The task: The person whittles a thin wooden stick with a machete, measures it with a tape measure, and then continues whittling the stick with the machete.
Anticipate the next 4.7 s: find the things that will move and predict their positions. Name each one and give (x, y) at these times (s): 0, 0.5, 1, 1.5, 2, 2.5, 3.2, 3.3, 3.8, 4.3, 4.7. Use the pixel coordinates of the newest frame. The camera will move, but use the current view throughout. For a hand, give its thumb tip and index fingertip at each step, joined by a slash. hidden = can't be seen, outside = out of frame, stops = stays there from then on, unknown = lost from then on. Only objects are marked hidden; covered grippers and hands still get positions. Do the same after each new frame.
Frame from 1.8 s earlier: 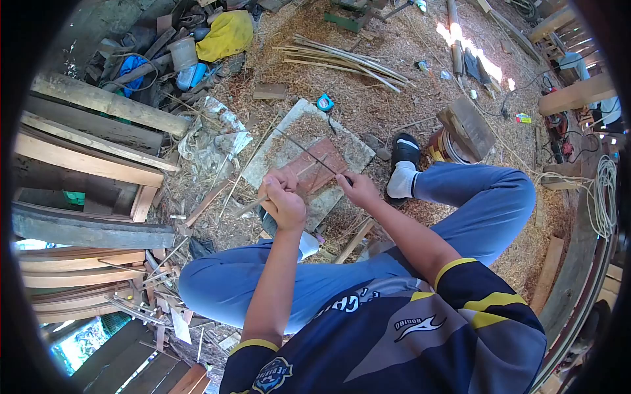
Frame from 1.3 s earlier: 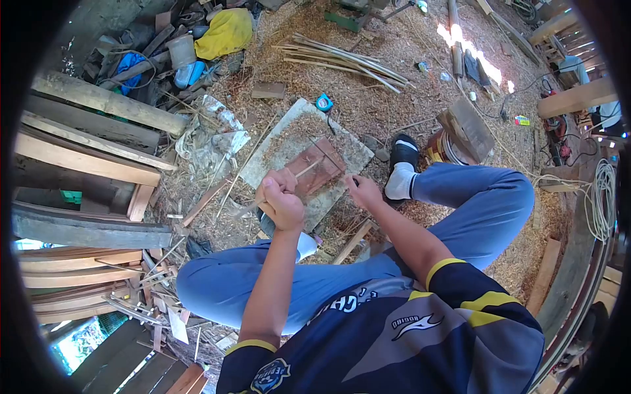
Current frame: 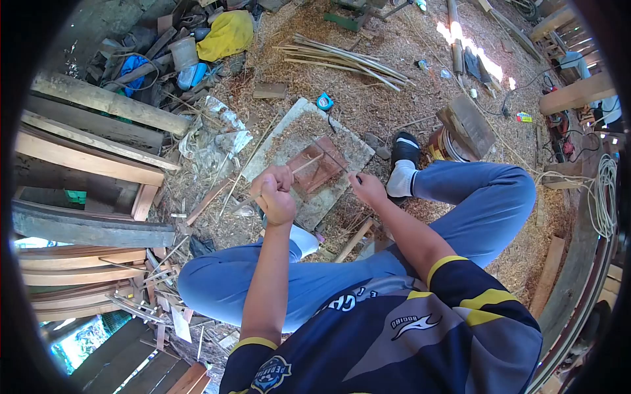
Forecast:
machete with black handle: (338, 164) (332, 165) (323, 161) (332, 162) (332, 150) (367, 75) (216, 49) (224, 74) (242, 81) (263, 84) outside
thin wooden stick: (279, 181) (275, 182) (273, 173) (273, 175) (282, 187) (328, 185) (268, 10) (264, 7) (262, 20) (274, 19) (288, 20)
left hand: (268, 174)/(280, 190) (262, 174)/(275, 190) (231, 187)/(258, 178) (239, 193)/(267, 183) (235, 215)/(274, 196) (324, 244)/(325, 214) (282, 112)/(302, 104) (278, 96)/(295, 91) (273, 86)/(286, 87) (284, 97)/(299, 101) (293, 116)/(303, 121)
right hand: (349, 175)/(355, 182) (345, 174)/(351, 181) (332, 170)/(338, 174) (340, 171)/(348, 179) (330, 165)/(335, 180) (336, 89)/(334, 96) (326, 75)/(355, 41) (320, 89)/(343, 52) (306, 82)/(318, 44) (315, 83)/(330, 50) outside

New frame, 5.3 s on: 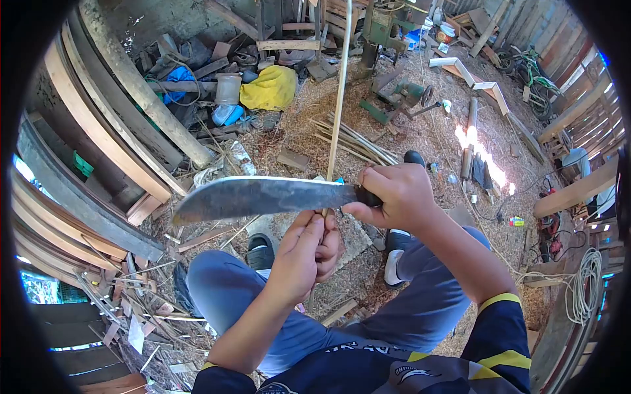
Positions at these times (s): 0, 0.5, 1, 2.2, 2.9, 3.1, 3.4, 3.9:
machete with black handle: (296, 195) (309, 209) (313, 160) (334, 174) (309, 180) (298, 225) (295, 215) (301, 196)
thin wooden stick: (334, 143) (338, 145) (328, 159) (343, 163) (325, 179) (317, 177) (315, 179) (318, 188)
left hand: (320, 217)/(331, 225) (324, 218)/(335, 231) (315, 222)/(327, 234) (317, 242)/(324, 257) (310, 243)/(325, 251) (309, 238)/(321, 242) (311, 236)/(321, 241) (310, 243)/(319, 249)
right hand: (345, 210)/(370, 189) (355, 211)/(378, 189) (362, 178)/(387, 160) (380, 185)/(399, 171) (357, 208)/(379, 200) (339, 238)/(364, 221) (340, 234)/(365, 218) (344, 206)/(370, 195)

